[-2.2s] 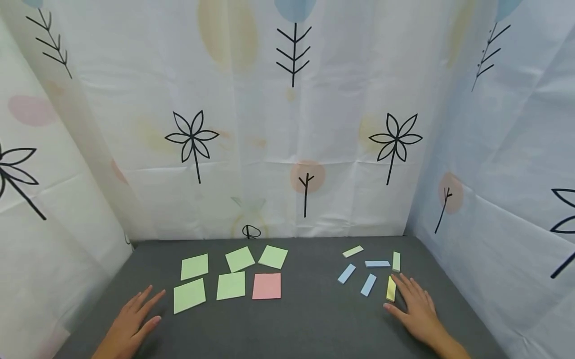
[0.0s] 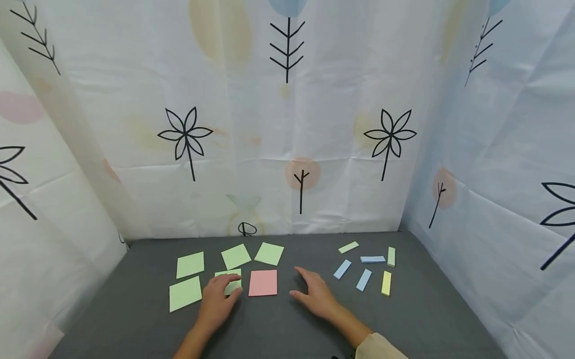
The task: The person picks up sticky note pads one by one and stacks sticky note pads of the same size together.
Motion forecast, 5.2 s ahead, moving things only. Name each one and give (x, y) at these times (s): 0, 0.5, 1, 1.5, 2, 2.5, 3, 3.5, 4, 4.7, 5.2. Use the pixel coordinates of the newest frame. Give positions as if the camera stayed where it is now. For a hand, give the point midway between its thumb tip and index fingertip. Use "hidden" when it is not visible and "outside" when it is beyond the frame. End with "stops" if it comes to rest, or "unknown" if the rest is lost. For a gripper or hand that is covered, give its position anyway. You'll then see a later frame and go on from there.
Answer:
pink square sticky note pad: (263, 283) (263, 283) (264, 282) (268, 282) (281, 282) stops
left hand: (238, 285) (248, 292) (251, 290) (256, 290) (270, 289) (275, 288) (274, 290) (272, 290) (273, 290) (271, 287) (269, 277)
right hand: (291, 282) (277, 283) (271, 288) (276, 288) unknown

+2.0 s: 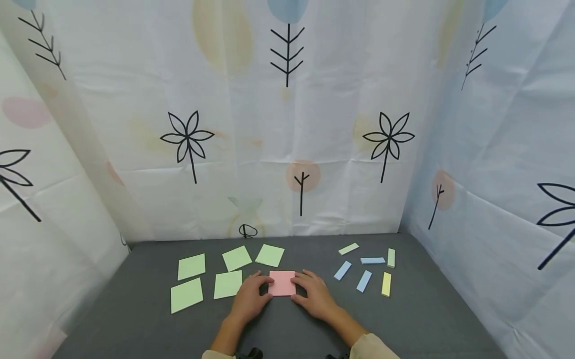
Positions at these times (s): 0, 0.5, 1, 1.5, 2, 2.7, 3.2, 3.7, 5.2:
left hand: (270, 290) (276, 289) (275, 291) (273, 291) (273, 291) (272, 288) (269, 278) stops

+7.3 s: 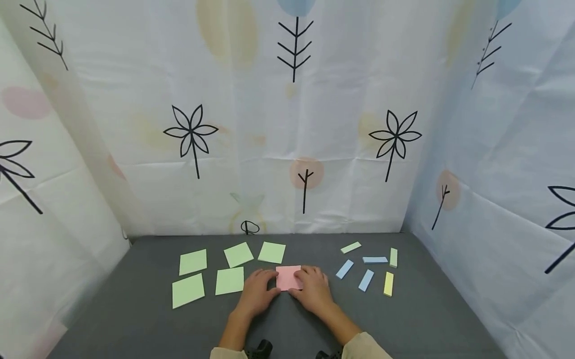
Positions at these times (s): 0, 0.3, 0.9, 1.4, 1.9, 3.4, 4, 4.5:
pink square sticky note pad: (289, 278) (289, 278) (289, 277) (289, 278) (289, 278) (288, 290) (288, 282) (288, 278)
right hand: (290, 284) (289, 286) (288, 286) (288, 285) (290, 276) (299, 299) (296, 289) (295, 285)

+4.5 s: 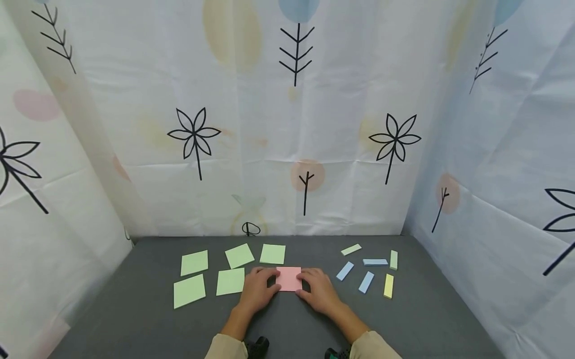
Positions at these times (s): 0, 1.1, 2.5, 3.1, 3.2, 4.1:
left hand: (278, 281) (279, 287) (278, 284) (272, 268) (272, 265) (267, 266)

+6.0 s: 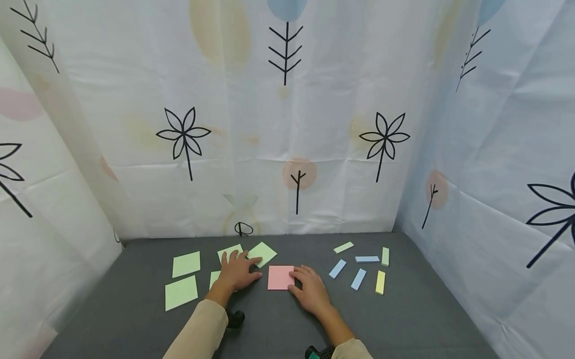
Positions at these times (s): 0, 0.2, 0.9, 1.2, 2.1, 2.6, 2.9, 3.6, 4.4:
left hand: (259, 268) (259, 268) (257, 268) (257, 266) (255, 264) (256, 262) (255, 262) (254, 261) (247, 258)

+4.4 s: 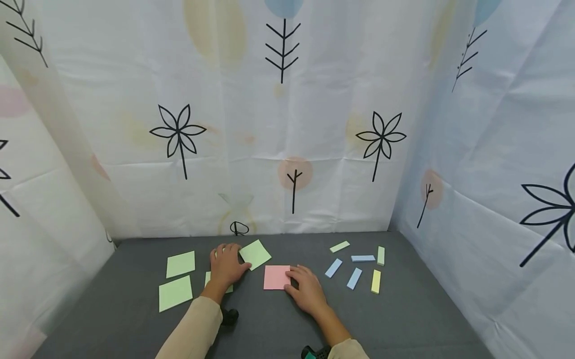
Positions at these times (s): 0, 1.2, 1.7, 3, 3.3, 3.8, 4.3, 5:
green square sticky note pad: (255, 255) (257, 258) (266, 273) (279, 276) stops
left hand: (243, 257) (242, 255) (251, 267) (265, 270) (265, 271) (266, 271) (266, 271) (254, 267)

